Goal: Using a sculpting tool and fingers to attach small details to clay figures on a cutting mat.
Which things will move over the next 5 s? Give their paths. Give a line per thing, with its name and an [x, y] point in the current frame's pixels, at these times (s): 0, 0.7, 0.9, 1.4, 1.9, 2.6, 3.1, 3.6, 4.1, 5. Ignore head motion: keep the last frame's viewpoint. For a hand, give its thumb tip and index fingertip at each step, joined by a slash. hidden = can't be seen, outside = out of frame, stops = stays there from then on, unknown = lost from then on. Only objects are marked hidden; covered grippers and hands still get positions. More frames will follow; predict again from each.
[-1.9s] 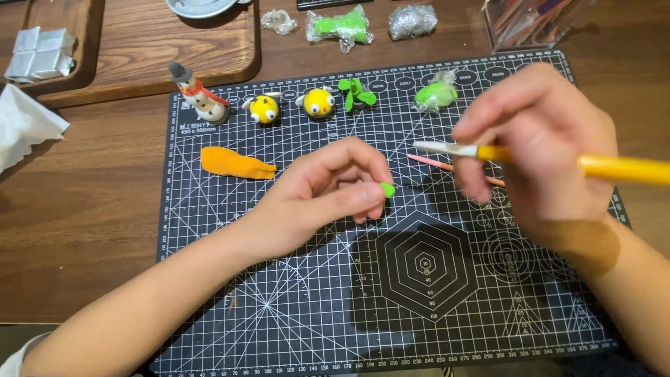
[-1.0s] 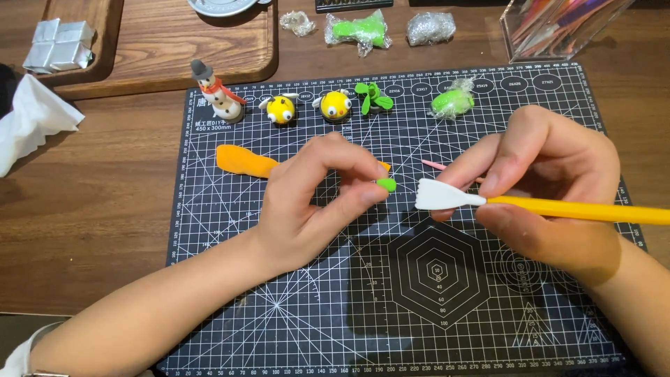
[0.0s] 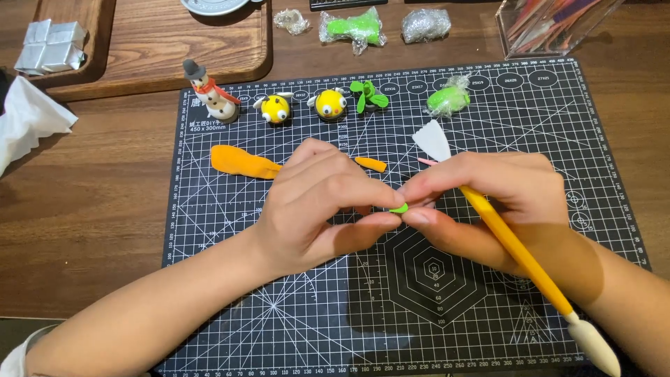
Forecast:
small green clay piece: [399, 208] [391, 198] [388, 199] [386, 200] [388, 198] [386, 201] [382, 200] [375, 197] [375, 196] [373, 174]
yellow sculpting tool with white tips: [515, 246] [553, 224] [547, 224] [543, 223] [589, 197] [541, 212] [532, 211] [511, 206] [548, 196] [525, 207]
left hand: [392, 222]/[395, 201] [385, 206]/[384, 188] [384, 208]/[383, 189] [382, 210]/[383, 192] [385, 206]/[381, 189] [381, 211]/[380, 192] [377, 208]/[376, 188] [373, 210]/[371, 185] [371, 205]/[370, 186] [366, 180]/[373, 163]
right hand: [409, 217]/[403, 198] [460, 205]/[478, 192] [458, 209]/[472, 195] [452, 214]/[467, 198] [496, 180]/[482, 173] [454, 209]/[460, 195] [454, 206]/[452, 192] [445, 200]/[439, 195] [474, 189]/[470, 180] [450, 199]/[444, 183]

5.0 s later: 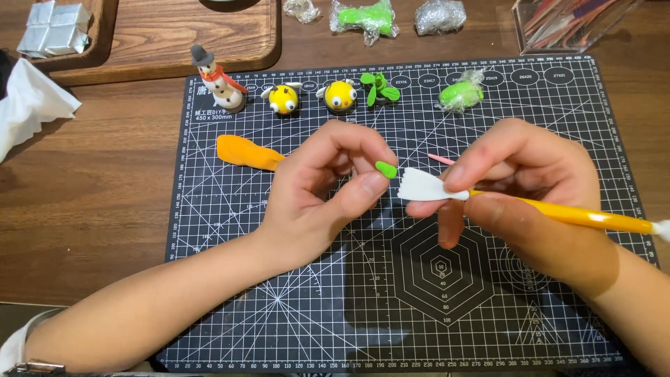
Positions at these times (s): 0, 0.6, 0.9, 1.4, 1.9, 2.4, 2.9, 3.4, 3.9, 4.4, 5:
small green clay piece: [386, 170] [389, 171] [389, 173] [378, 169] [347, 186] [372, 189] [395, 191] [402, 188] [405, 185] [391, 157] [392, 153]
yellow sculpting tool with white tips: [546, 209] [559, 170] [562, 167] [635, 134] outside hidden hidden hidden hidden hidden hidden
purple sculpting tool with white tips: hidden hidden hidden outside outside outside outside outside outside [604, 132] [563, 167]
left hand: [379, 176]/[387, 159] [384, 181]/[388, 162] [383, 181]/[388, 164] [373, 174]/[377, 164] [351, 183]/[349, 198] [387, 193]/[392, 200] [397, 199]/[405, 191] [402, 199]/[416, 183] [402, 194]/[415, 179] [386, 168]/[391, 145] [388, 163]/[390, 135]
right hand: [466, 198]/[459, 182] [480, 168]/[466, 168] [487, 164]/[465, 168] [503, 114]/[484, 110] outside/[578, 104] outside outside outside unknown

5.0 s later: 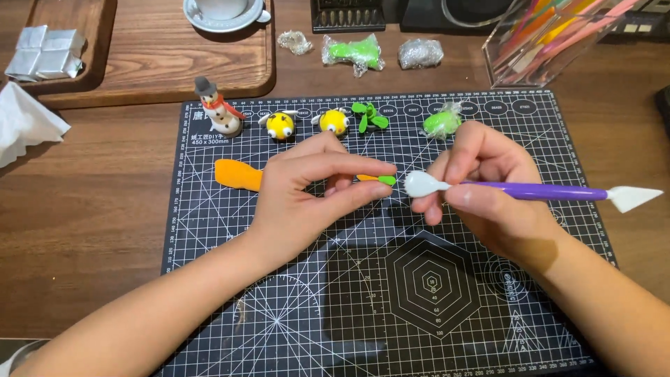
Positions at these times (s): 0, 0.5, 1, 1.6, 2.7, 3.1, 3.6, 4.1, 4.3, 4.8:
small green clay piece: [387, 180] [385, 182] [387, 186] [386, 190] [383, 196] [384, 203] [382, 203] [381, 201] [390, 211] [398, 214]
purple sculpting tool with white tips: [534, 192] [512, 196] [519, 184] [514, 196] [518, 192] [521, 199] [513, 206] [522, 214] [473, 261] [477, 256]
left hand: [384, 189]/[386, 165] [380, 190]/[383, 166] [381, 195]/[383, 169] [382, 202]/[381, 174] [383, 209]/[380, 183] [387, 215]/[381, 192] [387, 221]/[381, 196] [387, 221]/[379, 197] [393, 229]/[387, 203] [398, 232]/[397, 206]
right hand: [446, 193]/[456, 182] [433, 198]/[443, 186] [446, 186]/[454, 183] [442, 200]/[446, 191] [445, 198]/[454, 190] [447, 206]/[451, 197] [433, 213]/[441, 199] [438, 206]/[425, 197] [400, 232]/[407, 218] [414, 224]/[414, 208]

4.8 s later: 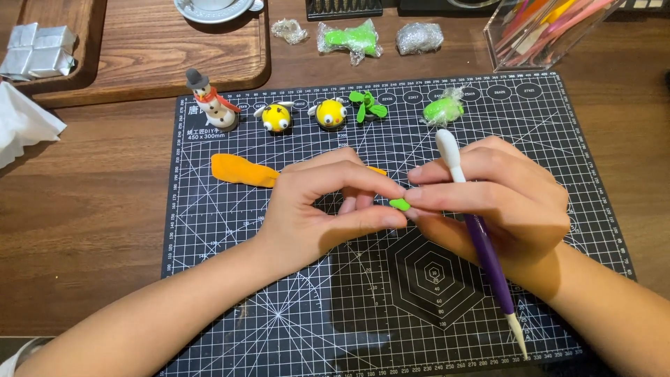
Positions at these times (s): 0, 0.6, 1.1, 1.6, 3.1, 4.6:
small green clay piece: [399, 204] [393, 190] [388, 187] [389, 182] [389, 178] [369, 140]
purple sculpting tool with white tips: [482, 245] [547, 190] [535, 190] [549, 180] [554, 187] outside
left hand: [399, 222]/[397, 196] [390, 201]/[390, 180] [389, 198]/[384, 179] [386, 193]/[384, 173] [387, 187]/[385, 171] [356, 145]/[374, 145]
right hand: [416, 214]/[415, 197] [488, 192]/[475, 184] [477, 189]/[464, 183] [473, 174]/[462, 174] [480, 169]/[471, 165] outside/[642, 36]

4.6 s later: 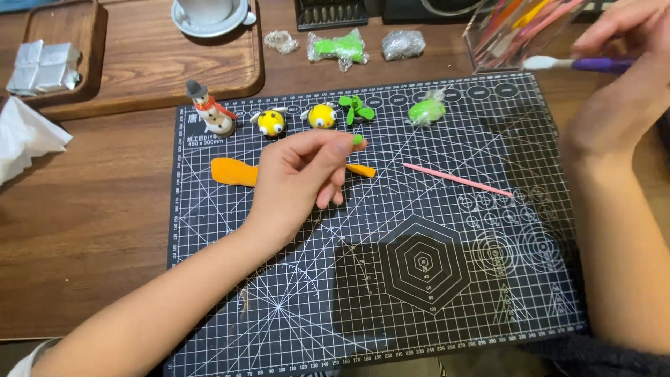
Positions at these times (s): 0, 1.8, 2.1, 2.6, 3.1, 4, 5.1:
small green clay piece: [357, 139] [364, 138] [365, 150] [372, 169] [375, 170] [378, 162] [375, 157]
purple sculpting tool with white tips: [612, 65] [534, 11] stops
left hand: [345, 143]/[363, 143] [358, 150]/[367, 144] [360, 162]/[357, 149] [367, 178]/[367, 169] [370, 180]/[371, 168] [371, 175]/[372, 162] [365, 167]/[372, 166]

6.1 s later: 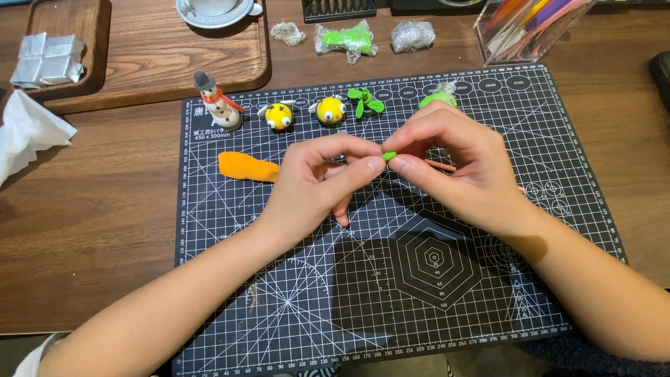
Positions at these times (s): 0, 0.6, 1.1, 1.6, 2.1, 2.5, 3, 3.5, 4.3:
small green clay piece: [389, 156] [417, 147] [429, 131] [406, 141] [406, 148] [404, 151] [400, 157] [392, 137] [394, 144]
small orange clay carrot: [371, 165] [371, 165] [371, 165] [390, 153] [383, 157] [381, 158] [379, 161] [376, 155] [383, 162]
left hand: [377, 164]/[385, 162] [370, 155]/[389, 156] [376, 181]/[384, 138] [381, 161]/[397, 151] [383, 165]/[397, 156] [382, 166]/[393, 158] [381, 170]/[389, 162] [374, 156]/[396, 148] [380, 161]/[402, 157]
right hand: [394, 161]/[389, 147] [410, 148]/[407, 146] [424, 133]/[421, 132] [408, 147]/[402, 136] [405, 158]/[405, 138] [403, 162]/[404, 142] [402, 167]/[400, 142] [411, 136]/[406, 117] [402, 145]/[395, 136]

